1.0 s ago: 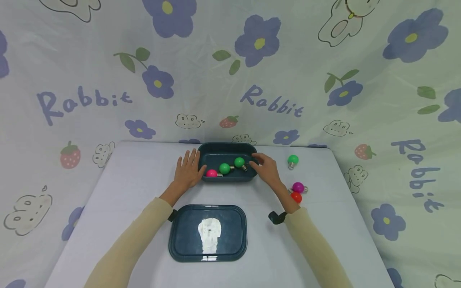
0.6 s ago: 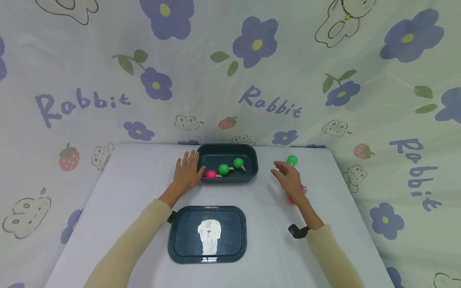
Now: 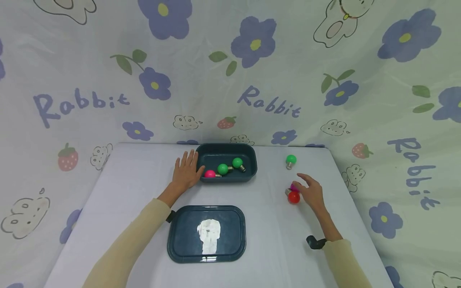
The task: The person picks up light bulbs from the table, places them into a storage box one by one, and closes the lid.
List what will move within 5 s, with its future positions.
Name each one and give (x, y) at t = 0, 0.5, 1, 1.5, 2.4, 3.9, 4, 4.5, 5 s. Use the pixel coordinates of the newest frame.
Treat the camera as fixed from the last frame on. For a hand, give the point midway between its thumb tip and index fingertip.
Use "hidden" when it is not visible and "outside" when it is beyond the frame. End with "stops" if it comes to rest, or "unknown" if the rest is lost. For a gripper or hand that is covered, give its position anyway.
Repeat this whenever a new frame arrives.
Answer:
purple light bulb: (295, 187) (296, 186) (297, 186) (298, 182) (275, 161) (217, 156) (217, 157) (214, 160) (213, 162)
right hand: (289, 179) (291, 184) (292, 185) (293, 181) (268, 159) (207, 156) (206, 156) (204, 158) (203, 161)

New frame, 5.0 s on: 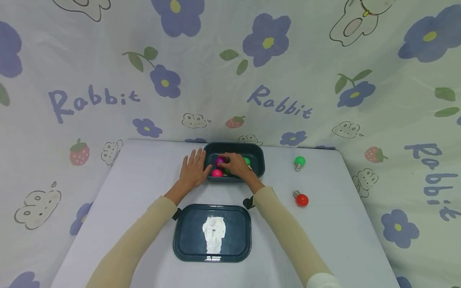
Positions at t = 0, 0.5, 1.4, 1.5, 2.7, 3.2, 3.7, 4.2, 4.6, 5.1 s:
right hand: (210, 160) (210, 162) (210, 162) (211, 161) (255, 162) (278, 178) (292, 191) (294, 199) stops

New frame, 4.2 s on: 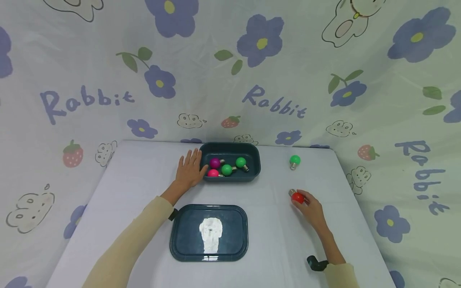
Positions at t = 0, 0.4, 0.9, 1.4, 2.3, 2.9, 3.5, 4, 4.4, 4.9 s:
red light bulb: (297, 198) (297, 198) (297, 196) (293, 187) (270, 167) (254, 157) (244, 151) stops
right hand: (290, 197) (290, 199) (291, 198) (286, 188) (263, 168) (246, 157) (237, 151) stops

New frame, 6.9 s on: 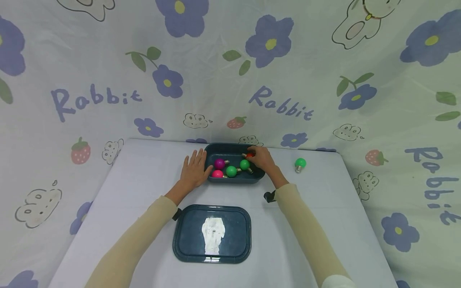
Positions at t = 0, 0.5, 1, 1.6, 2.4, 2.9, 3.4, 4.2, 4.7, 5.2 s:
green light bulb: (300, 164) (300, 164) (300, 164) (300, 164) (300, 163) (298, 159) (290, 154) (268, 149) (250, 148) (237, 148)
right hand: (240, 154) (254, 150) (274, 152) (293, 156) (296, 161) (292, 158) (284, 153) (261, 146) (242, 146) (229, 147)

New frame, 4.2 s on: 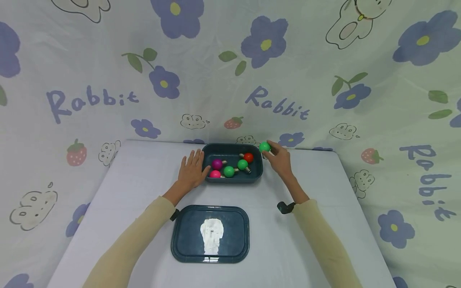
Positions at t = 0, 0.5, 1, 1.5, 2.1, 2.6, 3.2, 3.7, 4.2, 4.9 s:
green light bulb: (264, 148) (246, 148) (234, 147) (230, 150) (228, 152) (228, 155) stops
right hand: (258, 146) (239, 146) (226, 147) (221, 149) (220, 151) stops

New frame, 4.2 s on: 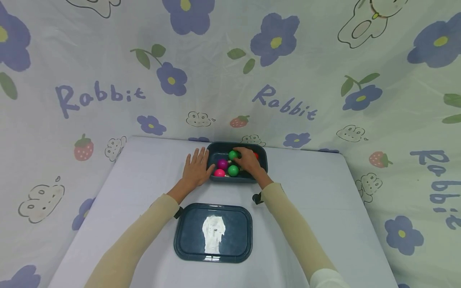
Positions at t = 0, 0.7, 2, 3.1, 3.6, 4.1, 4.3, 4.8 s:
right hand: (225, 154) (225, 152) (242, 172) (254, 193) (254, 210) (250, 229) (248, 234) (245, 238)

